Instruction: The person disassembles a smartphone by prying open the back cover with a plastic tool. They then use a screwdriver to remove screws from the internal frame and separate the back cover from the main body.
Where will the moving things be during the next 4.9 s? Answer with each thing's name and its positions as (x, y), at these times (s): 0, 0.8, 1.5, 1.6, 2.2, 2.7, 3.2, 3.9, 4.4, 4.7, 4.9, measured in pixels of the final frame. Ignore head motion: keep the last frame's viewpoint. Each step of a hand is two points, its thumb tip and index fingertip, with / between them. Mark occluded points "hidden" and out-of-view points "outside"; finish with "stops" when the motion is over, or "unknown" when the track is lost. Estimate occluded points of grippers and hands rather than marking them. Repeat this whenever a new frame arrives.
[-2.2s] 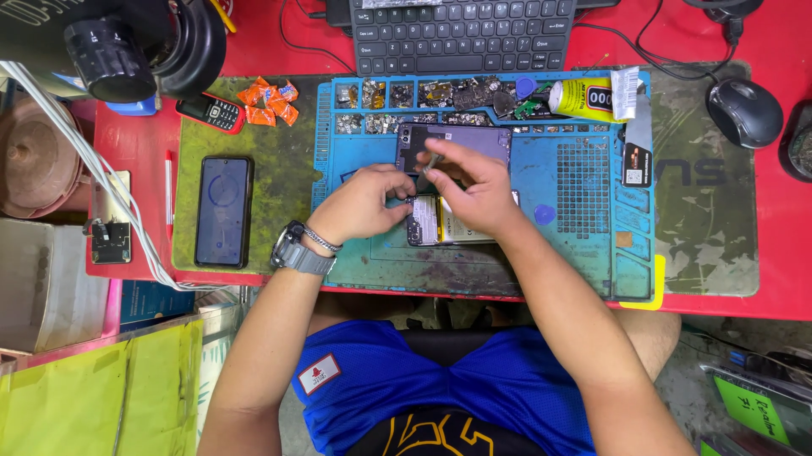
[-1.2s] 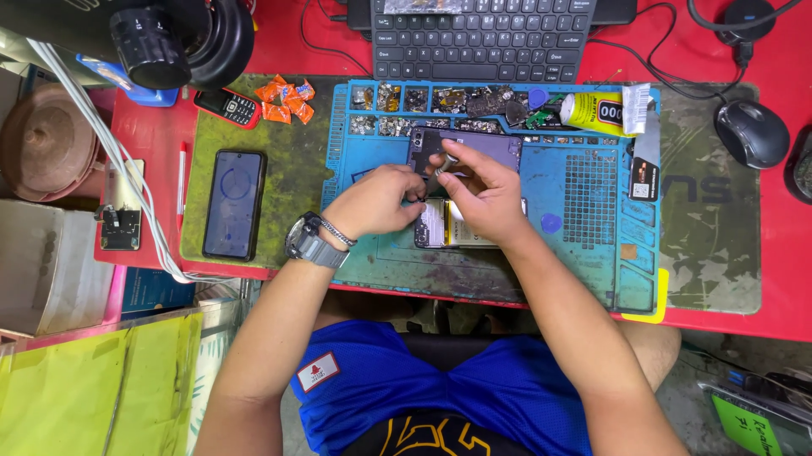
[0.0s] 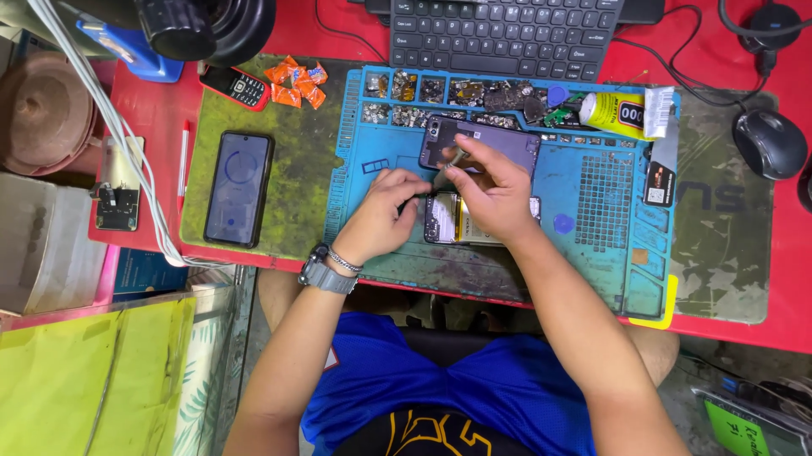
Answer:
small grey precision screwdriver: (447, 170) (427, 192) (429, 183) (434, 182) (438, 181) (450, 164) (493, 138) (441, 175) (436, 193) stops
left hand: (416, 199)/(430, 191) (418, 204)/(428, 203) (416, 204)/(429, 199) (416, 204)/(432, 197) (417, 200)/(429, 195) (426, 205)/(433, 191) (447, 169)/(452, 163) (409, 205)/(431, 201) (413, 213)/(426, 212) (409, 213)/(431, 207) (410, 212)/(431, 206)
right hand: (448, 173)/(459, 140) (423, 195)/(419, 182) (429, 185)/(422, 165) (434, 189)/(422, 163) (448, 177)/(440, 162) (449, 167)/(456, 133) (501, 133)/(524, 99) (441, 182)/(445, 153) (444, 188)/(429, 175) (433, 194)/(423, 184) (438, 188)/(427, 176)

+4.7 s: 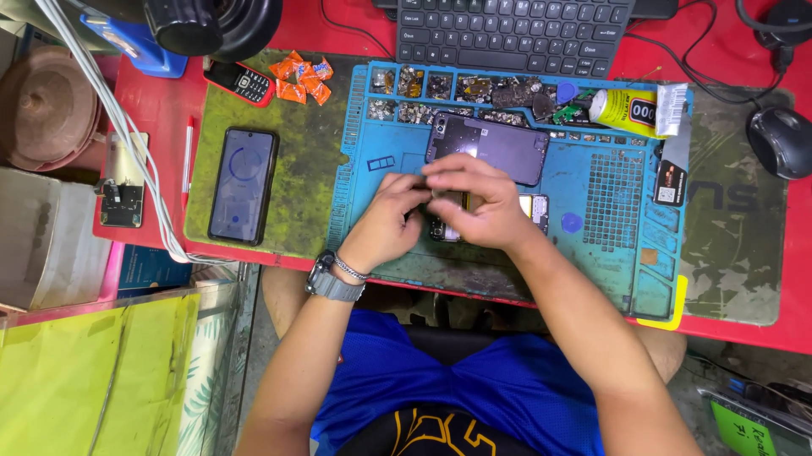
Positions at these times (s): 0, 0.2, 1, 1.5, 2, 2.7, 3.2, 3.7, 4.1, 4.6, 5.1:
small grey precision screwdriver: (438, 194) (442, 189) (445, 193) (459, 168) (501, 141) (507, 138) (507, 138) (505, 142) (478, 166) (464, 192) (465, 201)
left hand: (415, 211)/(437, 205) (416, 209)/(437, 204) (420, 209)/(436, 200) (434, 209)/(438, 202) (431, 201)/(429, 200) (438, 195)/(425, 187) (454, 159)/(447, 158) (441, 162)/(446, 160) (436, 204)/(459, 197) (437, 208)/(454, 211) (457, 231)/(452, 214)
right hand: (440, 192)/(430, 182) (445, 185)/(435, 174) (440, 197)/(443, 180) (456, 172)/(466, 137) (506, 139)/(527, 101) (515, 130)/(540, 94) (514, 130)/(538, 95) (510, 135)/(531, 99) (471, 166)/(479, 132) (466, 192)/(456, 173) (460, 207)/(462, 194)

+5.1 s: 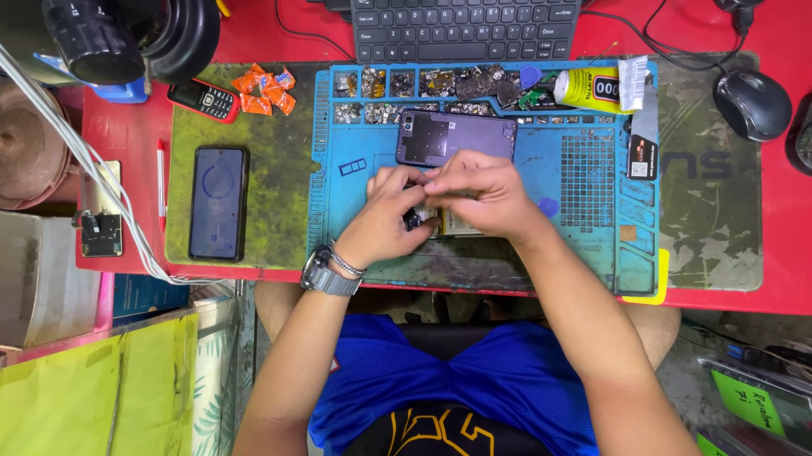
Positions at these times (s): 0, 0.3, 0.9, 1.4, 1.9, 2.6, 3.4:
small grey precision screwdriver: (433, 196) (431, 196) (437, 190) (438, 187) (474, 138) (443, 162) (406, 207)
left hand: (435, 226)/(428, 210) (433, 227)/(428, 207) (435, 226)/(429, 206) (437, 225)/(431, 203) (430, 189)/(429, 188) (397, 216)/(421, 203) (398, 223)/(412, 198)
right hand: (430, 203)/(428, 190) (432, 197)/(429, 185) (437, 184)/(425, 176) (431, 197)/(427, 168) (472, 139)/(489, 96) (437, 167)/(447, 124) (413, 216)/(409, 200)

